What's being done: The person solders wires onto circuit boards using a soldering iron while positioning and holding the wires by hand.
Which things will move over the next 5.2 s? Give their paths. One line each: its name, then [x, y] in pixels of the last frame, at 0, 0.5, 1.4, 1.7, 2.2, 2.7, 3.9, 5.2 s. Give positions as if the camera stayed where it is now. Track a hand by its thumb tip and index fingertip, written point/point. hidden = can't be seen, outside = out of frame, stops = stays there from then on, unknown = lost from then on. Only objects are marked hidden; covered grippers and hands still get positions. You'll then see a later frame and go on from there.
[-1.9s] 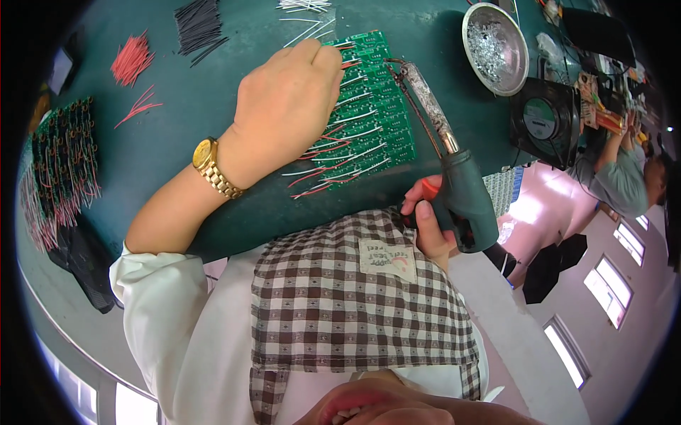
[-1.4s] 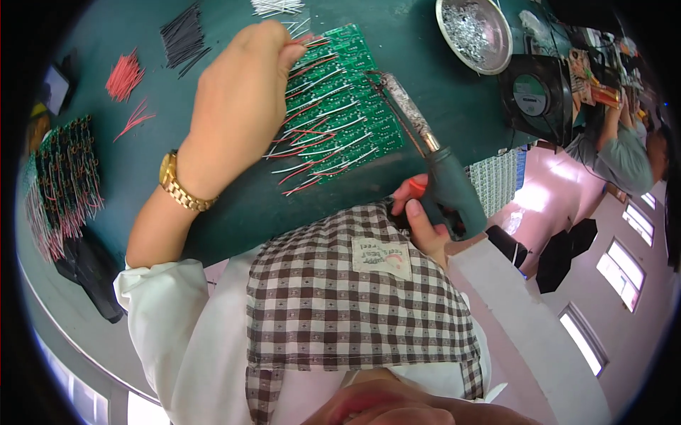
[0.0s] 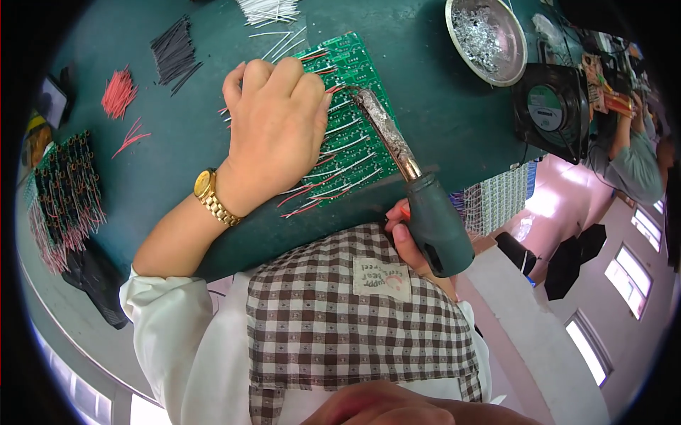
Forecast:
dark green soldering gun: [424, 190] [430, 195] [427, 185] [422, 186] [437, 187] [582, 231] [421, 204] [434, 210]
small bunch of red wires: [332, 90] [337, 89] [336, 89] [333, 91] [334, 89] [338, 89] [342, 110] [341, 109]
left hand: [319, 98]/[316, 94] [325, 99]/[316, 99] [325, 98]/[315, 98] [323, 99]/[314, 98] [324, 98]/[316, 96] [331, 96]/[317, 95] [328, 115]/[319, 115] [330, 113]/[317, 120]
right hand: [390, 226]/[393, 213] [393, 226]/[397, 212] [393, 224]/[398, 207] [391, 223]/[393, 211] [395, 222]/[398, 208] [521, 191]/[547, 172] [392, 234]/[394, 212] [403, 227]/[404, 216]

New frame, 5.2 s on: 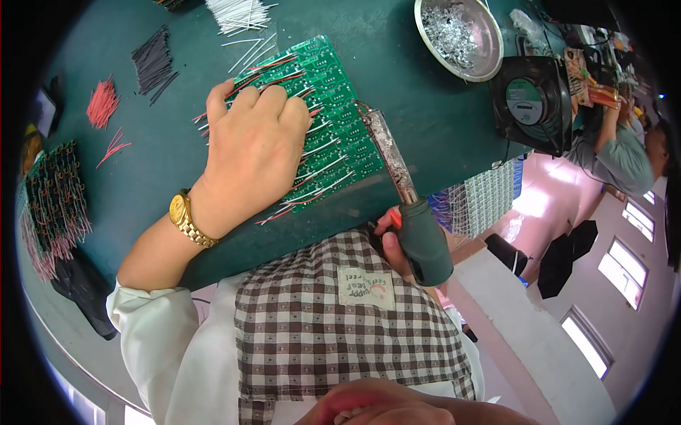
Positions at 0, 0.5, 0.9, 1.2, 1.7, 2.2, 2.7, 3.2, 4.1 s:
dark green soldering gun: [415, 212] [423, 210] [414, 215] [407, 215] [402, 218] [421, 218] [420, 214] [426, 228] [418, 227]
small bunch of red wires: [314, 113] [288, 98] [323, 126] [325, 125] [326, 126] [325, 126] [323, 125] [335, 133] [324, 141]
left hand: [303, 117]/[290, 125] [287, 115]/[265, 120] [319, 136]/[303, 141] [317, 133]/[303, 139] [310, 137]/[300, 144] [307, 138]/[299, 145] [312, 135]/[292, 141] [321, 147]/[311, 151] [302, 159]/[299, 160]
right hand: [383, 232]/[384, 221] [385, 233]/[390, 213] [381, 239]/[385, 221] [379, 248]/[380, 228] [374, 250]/[379, 225] [392, 240]/[392, 228] [385, 241]/[390, 221] [391, 251]/[393, 235] [388, 258]/[390, 232]

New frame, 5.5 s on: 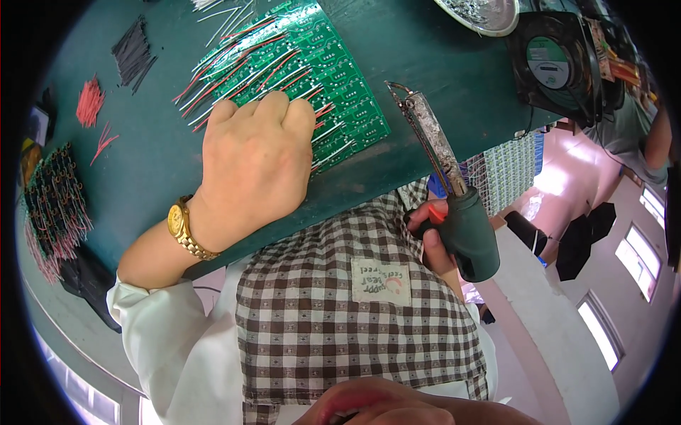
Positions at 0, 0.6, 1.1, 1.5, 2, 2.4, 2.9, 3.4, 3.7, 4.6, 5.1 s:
dark green soldering gun: [463, 203] [459, 202] [450, 212] [440, 214] [440, 215] [456, 216] [460, 220] [455, 214] [445, 219] [433, 221] [437, 222]
small bunch of red wires: [321, 112] [322, 107] [327, 136] [332, 129] [333, 125] [328, 125] [338, 121] [327, 143] [337, 139] stops
left hand: [294, 134]/[290, 135] [298, 126]/[288, 130] [318, 142]/[304, 145] [310, 145]/[301, 147] [306, 147]/[300, 150] [303, 147]/[300, 150] [304, 146]/[301, 147] [314, 147]/[294, 148] [323, 140]/[309, 141] [316, 136]/[307, 146] [316, 136]/[307, 146]
right hand: [420, 231]/[419, 213] [420, 230]/[422, 211] [419, 244]/[416, 223] [411, 245]/[414, 217] [408, 247]/[412, 222] [424, 234]/[416, 227] [425, 240]/[424, 221] [418, 237]/[422, 219] [410, 244]/[412, 222] [402, 253]/[401, 225] [405, 254]/[403, 230]

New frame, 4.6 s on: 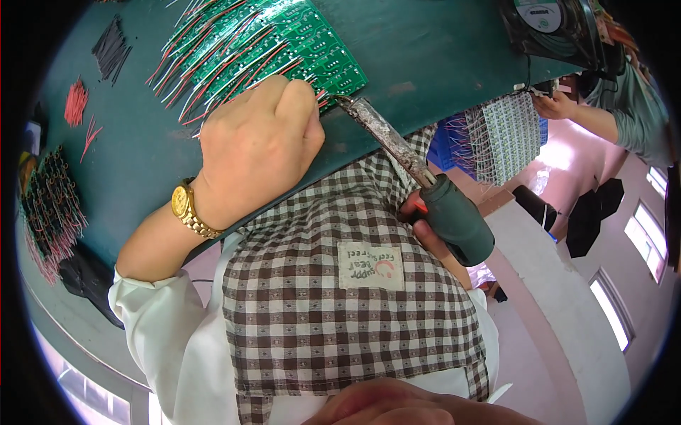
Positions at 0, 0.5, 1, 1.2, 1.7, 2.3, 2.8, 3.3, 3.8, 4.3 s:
dark green soldering gun: [438, 192] [442, 193] [461, 195] [464, 196] [506, 165] [538, 70] [524, 39] [530, 42] [537, 44] [536, 47]
green circuit board panel with wires: [268, 55] [268, 55] [268, 55] [268, 55] [268, 55] [268, 55] [268, 55] [268, 55] [268, 55] [252, 82]
small bunch of red wires: [323, 102] [324, 102] [331, 99] [331, 99] [336, 92] [229, 52] [163, 28] [103, 102] [84, 130] [84, 130]
left hand: [304, 104]/[294, 113] [304, 104]/[294, 114] [312, 102]/[300, 112] [313, 102]/[300, 115] [318, 101]/[307, 107] [223, 57]/[209, 67] [158, 35]/[149, 43] [108, 103]/[104, 113] [194, 63]/[165, 39] [199, 70]/[179, 57]
right hand: [407, 227]/[404, 198] [410, 228]/[407, 203] [420, 224]/[415, 203] [423, 223]/[420, 205] [461, 193]/[463, 159] [492, 88]/[503, 69] [496, 67]/[487, 37] unknown

